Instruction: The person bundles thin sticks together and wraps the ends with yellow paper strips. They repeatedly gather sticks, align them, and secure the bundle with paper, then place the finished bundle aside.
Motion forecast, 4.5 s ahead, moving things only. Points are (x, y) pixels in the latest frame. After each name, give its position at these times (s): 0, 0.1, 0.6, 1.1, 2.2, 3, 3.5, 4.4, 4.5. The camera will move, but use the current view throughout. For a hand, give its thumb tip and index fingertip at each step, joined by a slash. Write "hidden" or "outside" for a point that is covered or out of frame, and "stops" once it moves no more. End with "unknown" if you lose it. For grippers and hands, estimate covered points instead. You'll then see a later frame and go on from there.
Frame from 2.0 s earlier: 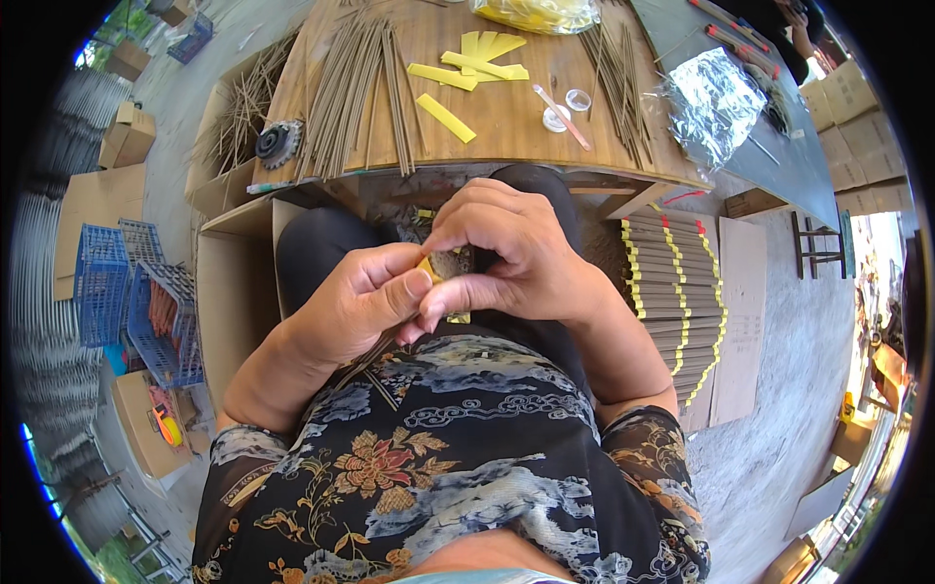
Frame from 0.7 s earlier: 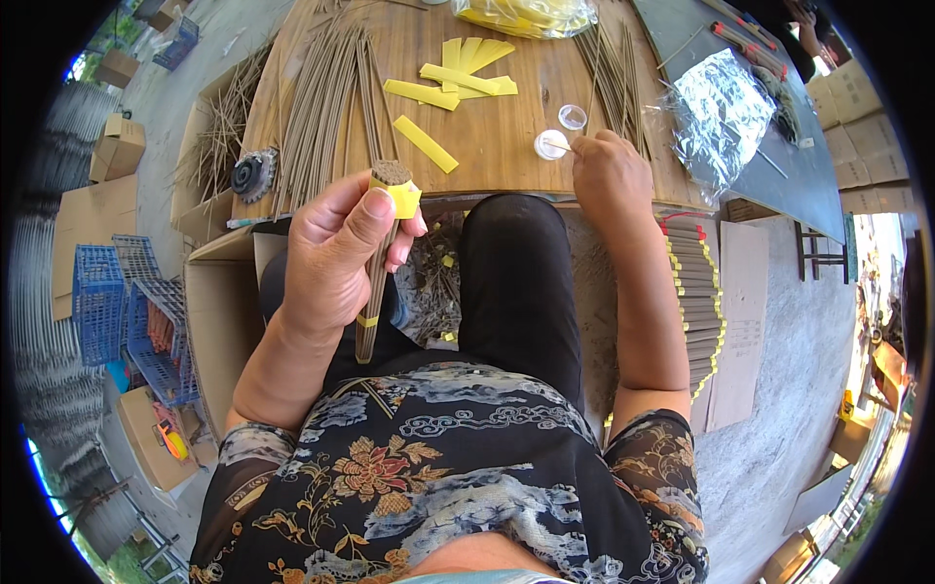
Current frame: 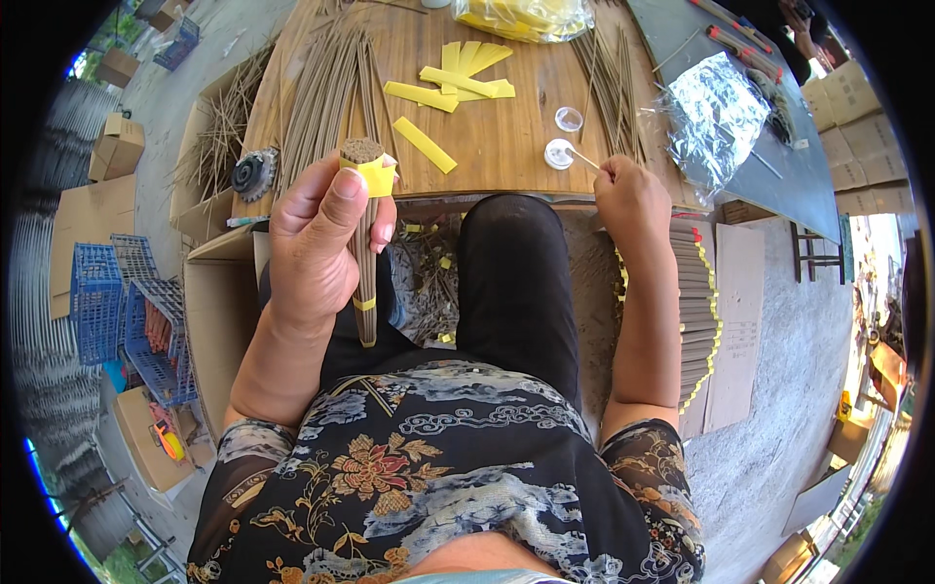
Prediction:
stick bundle with yellow paper bands: (364, 260) (362, 264) (329, 302) (297, 344) (283, 352) (282, 348) (285, 346) (267, 336) (285, 329)
small flat glue spatula: (586, 161) (582, 158) (447, 186) (330, 234) (285, 250) (295, 241) (284, 252) (483, 115) (528, 117)
left hand: (340, 181)/(385, 159) (336, 181)/(382, 159) (274, 198)/(331, 173) (217, 227)/(276, 209) (199, 245)/(247, 226) (188, 245)/(273, 204) (188, 249)/(277, 197) (182, 243)/(259, 190) (188, 240)/(266, 188)
right hand: (604, 170)/(607, 173) (606, 176)/(607, 177) (499, 223)/(488, 208) (395, 275)/(376, 242) (359, 288)/(338, 252) (375, 270)/(356, 241) (380, 277)/(348, 253) (520, 195)/(526, 166) (550, 175)/(555, 155)

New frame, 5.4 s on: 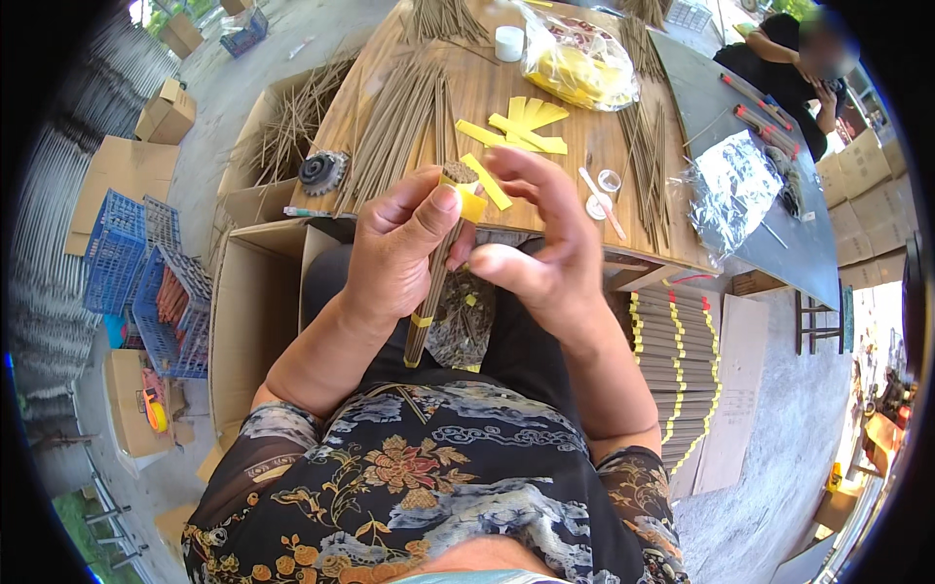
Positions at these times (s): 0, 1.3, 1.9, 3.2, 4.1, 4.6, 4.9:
stick bundle with yellow paper bands: (435, 277) (392, 322) (384, 337) (328, 362) (386, 243) (420, 210) (589, 219)
left hand: (442, 188)/(475, 188) (369, 214)/(444, 209) (350, 232)/(433, 226) (229, 240)/(325, 201) (364, 236)/(396, 201) (418, 237)/(429, 176) (516, 233)/(514, 149)
right hand: (473, 251)/(505, 163) (421, 251)/(405, 195) (409, 269)/(386, 204) (463, 245)/(430, 226) (419, 341)/(405, 320) (441, 329)/(426, 306) (560, 349)/(548, 318)

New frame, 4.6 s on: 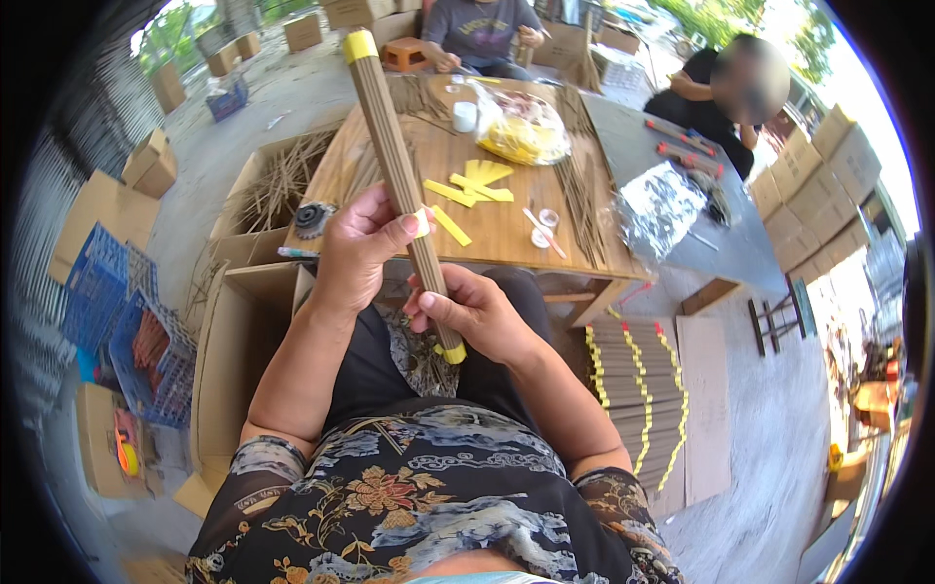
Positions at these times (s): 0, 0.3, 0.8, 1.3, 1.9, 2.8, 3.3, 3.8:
stick bundle with yellow paper bands: (411, 209) (521, 212) (665, 408) (684, 400) (688, 332) (626, 319) (608, 322) (617, 335)
left hand: (413, 216)/(416, 188) (473, 214)/(468, 173) (523, 252)/(521, 240) (557, 290)/(554, 291) (599, 346)/(608, 318) (517, 297)/(533, 278) (501, 292)/(509, 272) (478, 260)/(487, 270)
right hand: (425, 298)/(411, 289) (516, 307)/(503, 291) (644, 403)/(638, 412) (674, 397)/(662, 397) (659, 327)/(653, 321) (600, 319)/(602, 293) (589, 313)/(580, 292) (545, 313)/(548, 293)

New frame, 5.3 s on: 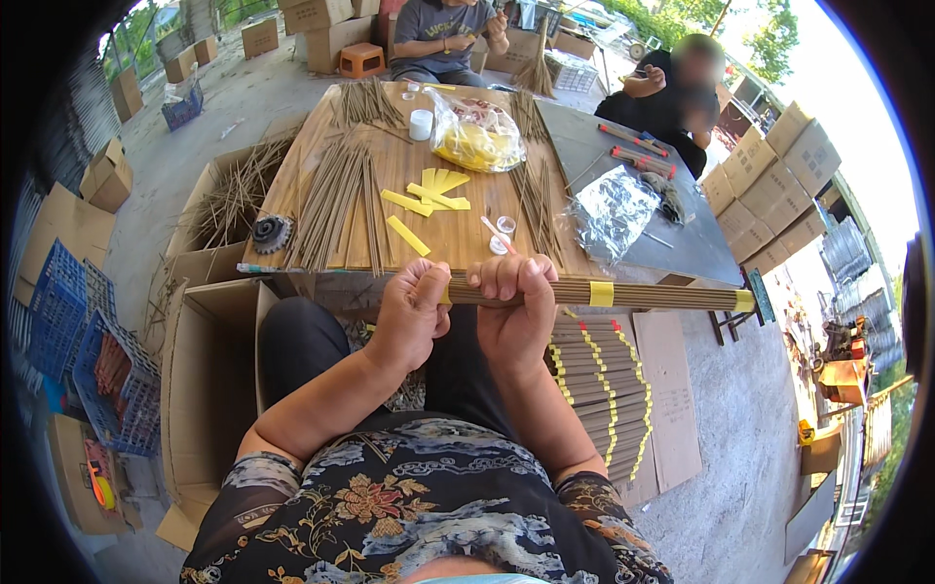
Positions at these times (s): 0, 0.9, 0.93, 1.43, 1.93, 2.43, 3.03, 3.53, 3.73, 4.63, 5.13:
stick bundle with yellow paper bands: (599, 293) (579, 273) (578, 276) (600, 281) (585, 262) (603, 274) (603, 413) (606, 427) (606, 413) hidden hidden
left hand: (443, 267)/(443, 282) (440, 261)/(440, 278) (439, 263)/(439, 280) (463, 285)/(463, 303) (469, 292)/(493, 337) (463, 292)/(483, 312) (434, 292)/(440, 300) (453, 291)/(456, 299) (441, 291)/(445, 300) (234, 357)/(236, 358) (242, 209)/(240, 202)
right hand: (532, 265)/(527, 285) (543, 248)/(532, 267) (544, 250)/(532, 270) (543, 272)/(543, 285) (561, 256)/(556, 276) (589, 267)/(578, 280) (590, 405)/(590, 417) (589, 414)/(595, 425) (584, 411)/(588, 420) (539, 274)/(530, 293) (402, 221)/(405, 223)

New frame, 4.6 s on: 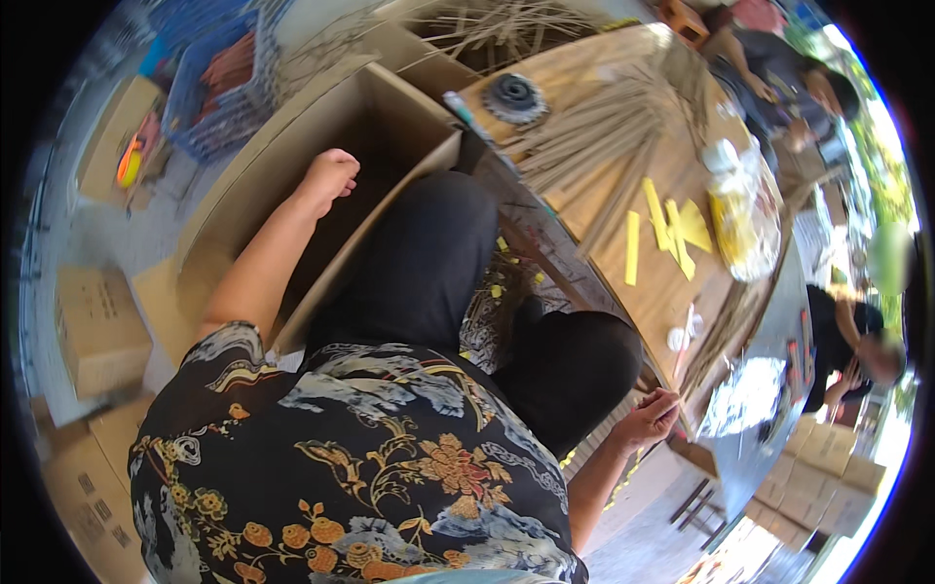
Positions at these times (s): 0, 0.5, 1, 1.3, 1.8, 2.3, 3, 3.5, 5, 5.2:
bunch of unwrapped thin brown sticks: hidden hidden (591, 156) (598, 156) (605, 163) (623, 170) (673, 179) (733, 185) (701, 178) (658, 178)
left hand: (358, 166)/(360, 167) (524, 55)/(528, 44) (532, 54)/(532, 43) (532, 57)/(533, 46) (536, 58)/(537, 49) (546, 65)/(550, 58) (596, 110)/(604, 115) (605, 128)/(612, 136) (623, 132)/(626, 142) (632, 116)/(638, 140)
right hand: (675, 397)/(653, 398) (640, 226)/(637, 226) (607, 149)/(619, 175) (601, 138)/(614, 156) (612, 150)/(618, 159) (620, 147)/(620, 150) (689, 140)/(686, 147) (722, 160)/(733, 162) (682, 160)/(678, 166) (655, 166)/(649, 172)

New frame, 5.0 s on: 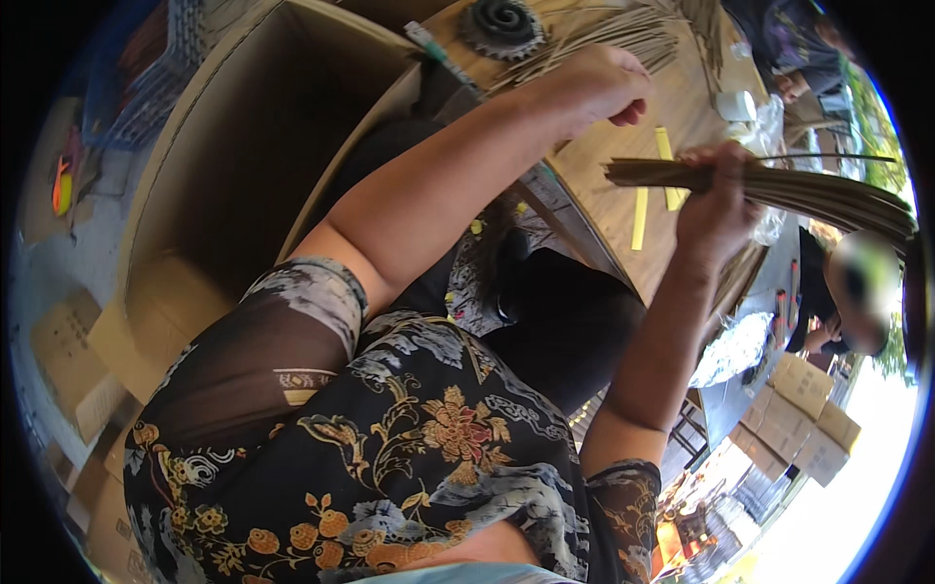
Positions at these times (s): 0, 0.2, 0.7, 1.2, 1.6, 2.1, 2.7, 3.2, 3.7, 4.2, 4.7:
bunch of unwrapped thin brown sticks: (752, 182) (710, 181) (600, 170) (616, 165) (612, 167) (606, 171) (604, 167) (606, 168) (601, 166) (595, 133) (539, 75)
left hand: (654, 87)/(653, 97) (675, 77)/(673, 102) (663, 82)/(651, 90) (681, 130)/(667, 130) (672, 123)/(657, 132) (666, 122)/(652, 129) (670, 118)/(656, 124) (670, 104)/(652, 119) (663, 85)/(653, 100) (656, 85)/(643, 90) outside
right hand: (731, 149)/(724, 154) (707, 161)/(697, 163) (566, 188)/(572, 197) (564, 207)/(566, 220) (564, 214)/(568, 234) (555, 214)/(563, 234) (557, 214)/(559, 225) (555, 214)/(559, 228) (552, 214)/(560, 230) (558, 186)/(574, 208) (543, 211)/(568, 212)

